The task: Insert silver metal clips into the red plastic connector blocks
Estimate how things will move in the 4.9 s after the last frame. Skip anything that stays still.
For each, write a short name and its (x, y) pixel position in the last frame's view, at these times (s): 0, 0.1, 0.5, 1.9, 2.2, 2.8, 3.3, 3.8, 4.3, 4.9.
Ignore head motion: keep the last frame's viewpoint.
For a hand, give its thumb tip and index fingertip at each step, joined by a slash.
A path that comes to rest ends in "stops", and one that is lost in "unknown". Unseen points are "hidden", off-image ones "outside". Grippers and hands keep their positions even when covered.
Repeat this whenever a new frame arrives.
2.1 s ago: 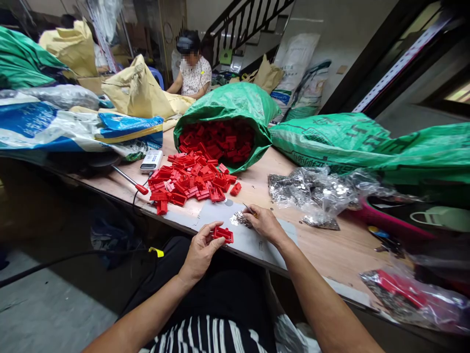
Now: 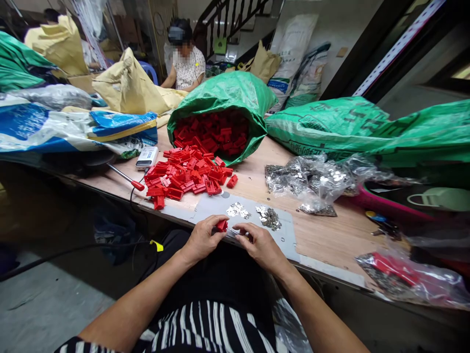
red plastic connector block: (222, 226) (222, 225) (223, 226) (222, 230) (226, 235) (229, 239) (249, 262) hidden hidden hidden
small yellow-handled screwdriver: (241, 232) (241, 233) (236, 234) (241, 238) (241, 239) (244, 241) (260, 265) (255, 255) (250, 246) (252, 230)
left hand: (225, 232)/(231, 218) (226, 233)/(232, 217) (226, 233)/(233, 217) (227, 228)/(224, 225) (222, 226)/(225, 227) (225, 229)/(231, 232) (245, 260)/(244, 260) (235, 249)/(234, 245) (229, 243)/(228, 240) (218, 230)/(218, 229)
right hand: (238, 235)/(231, 229) (237, 235)/(231, 231) (237, 234)/(230, 232) (242, 239)/(234, 226) (237, 242)/(228, 227) (242, 236)/(230, 233) (247, 266)/(247, 260) (303, 294)/(307, 304) (250, 247)/(245, 251) (215, 194)/(213, 193)

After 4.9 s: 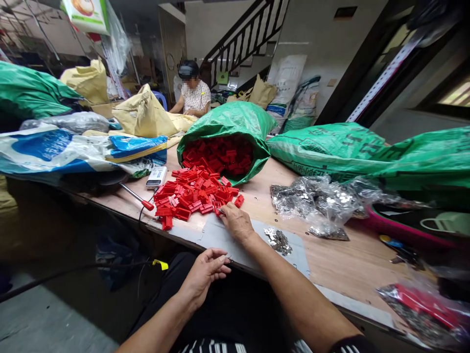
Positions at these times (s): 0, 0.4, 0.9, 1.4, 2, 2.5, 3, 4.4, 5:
red plastic connector block: (219, 210) (224, 258) (229, 260) (231, 260) (231, 258) (234, 265) (234, 264) (240, 281) (235, 263)
small yellow-handled screwdriver: (261, 255) (261, 246) (261, 236) (265, 237) (269, 252) (251, 264) (254, 262) (257, 272) (259, 259)
left hand: (227, 255)/(225, 253) (223, 251)/(222, 242) (234, 261)/(224, 248) (236, 264)/(227, 250) (237, 267)/(230, 250) (237, 272)/(239, 255) (236, 273)/(236, 255) (245, 290)/(247, 272) (238, 272)/(231, 255)
right hand: (221, 215)/(220, 214) (235, 266)/(229, 265) (263, 239)/(260, 236) (266, 242)/(264, 239) (260, 251)/(258, 251) (247, 265)/(240, 264) (246, 262)/(244, 261) (249, 282)/(250, 272) (247, 264)/(246, 254)

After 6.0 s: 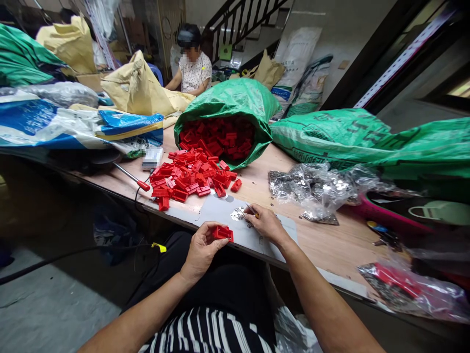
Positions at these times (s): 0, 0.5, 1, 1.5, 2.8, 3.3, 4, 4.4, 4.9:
red plastic connector block: (223, 233) (226, 233) (228, 234) (227, 233) (227, 238) (228, 238) stops
small yellow-handled screwdriver: (252, 211) (248, 231) (253, 234) (242, 242) (242, 247) (243, 248) (245, 250) stops
left hand: (228, 239)/(223, 227) (229, 239)/(231, 221) (229, 236)/(228, 220) (232, 238)/(230, 219) (233, 242)/(234, 225) stops
right hand: (247, 215)/(245, 214) (235, 236)/(239, 235) (240, 232)/(245, 236) (238, 245)/(230, 238) (238, 251)/(229, 249) (238, 250)/(232, 250) (238, 252)/(234, 250) (240, 253)/(235, 251) (240, 255)/(233, 254)

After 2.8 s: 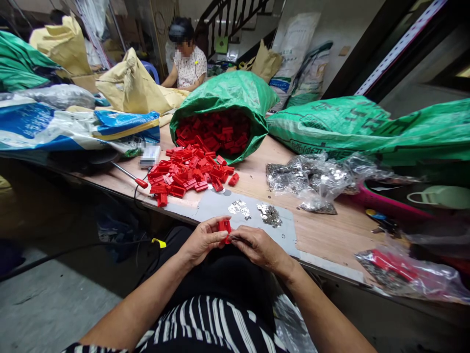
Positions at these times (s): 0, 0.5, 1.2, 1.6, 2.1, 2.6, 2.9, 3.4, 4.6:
small yellow-handled screwdriver: (239, 238) (239, 239) (241, 240) (242, 241) (242, 243) (249, 237) (246, 232) (236, 229) (238, 230)
left hand: (229, 233)/(231, 218) (229, 233)/(231, 218) (228, 234)/(231, 219) (228, 234)/(231, 217) (231, 235)/(232, 218) (234, 243)/(233, 220) (234, 239)/(233, 224) (226, 230)/(230, 215) (226, 230)/(226, 218)
right hand: (234, 242)/(226, 240) (235, 241)/(229, 241) (235, 242)/(231, 241) (237, 244)/(232, 242) (237, 246)/(230, 245) (238, 237)/(240, 234) (236, 232)/(236, 227) (235, 230)/(230, 228) (239, 232)/(232, 229)

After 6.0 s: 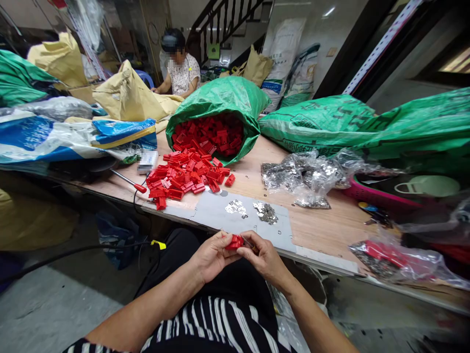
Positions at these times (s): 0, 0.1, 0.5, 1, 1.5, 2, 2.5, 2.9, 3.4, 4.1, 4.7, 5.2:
red plastic connector block: (234, 242) (242, 252) hidden hidden hidden hidden hidden hidden hidden hidden hidden hidden
red plastic connector block: (161, 203) (161, 203) (161, 203) (161, 203) (161, 203) (161, 203) (156, 192) (191, 195) (200, 207) (214, 227) (223, 234) (225, 242)
small yellow-handled screwdriver: (248, 245) (254, 254) (260, 254) (268, 253) (247, 215) (251, 217) (252, 219) (252, 220) (251, 220) (238, 225) (241, 228) (242, 236)
left hand: (232, 235)/(230, 240) (237, 244)/(237, 246) (220, 240)/(218, 235) (219, 234)/(219, 234) (224, 242)/(224, 238) (194, 223)/(195, 220) (168, 200)/(164, 187) (188, 202)/(190, 187) unknown
right hand: (239, 247)/(237, 244) (243, 258)/(245, 257) (292, 274)/(297, 282) (262, 253)/(264, 261) (243, 215)/(244, 217) (245, 216)/(247, 218) (245, 217)/(246, 219) (246, 218)/(246, 219) (246, 218)/(245, 216) (232, 226)/(231, 225) (236, 228)/(231, 225) (237, 237)/(229, 237)

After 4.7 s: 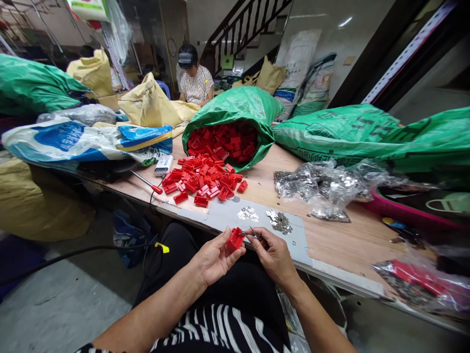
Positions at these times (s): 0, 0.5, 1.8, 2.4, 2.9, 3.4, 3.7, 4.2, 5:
red plastic connector block: (235, 240) (238, 249) (238, 249) (236, 248) (236, 238) (232, 236) (232, 233) (228, 227) (228, 226)
small yellow-handled screwdriver: (254, 235) (255, 243) (254, 237) (255, 240) (253, 234) (250, 236) (246, 234) (241, 236) (236, 234)
left hand: (229, 229)/(237, 232) (237, 237)/(240, 240) (236, 237)/(240, 240) (236, 234)/(243, 237) (242, 244)/(242, 229) (239, 243)/(238, 226) (239, 241)/(239, 220) (230, 232)/(237, 216) (227, 232)/(236, 213)
right hand: (249, 236)/(244, 232) (251, 245)/(242, 243) (248, 241)/(251, 246) (245, 244)/(250, 244) (246, 235)/(248, 238) (242, 237)/(245, 240) (240, 236)/(242, 240) (244, 239)/(236, 231) (238, 235)/(231, 231)

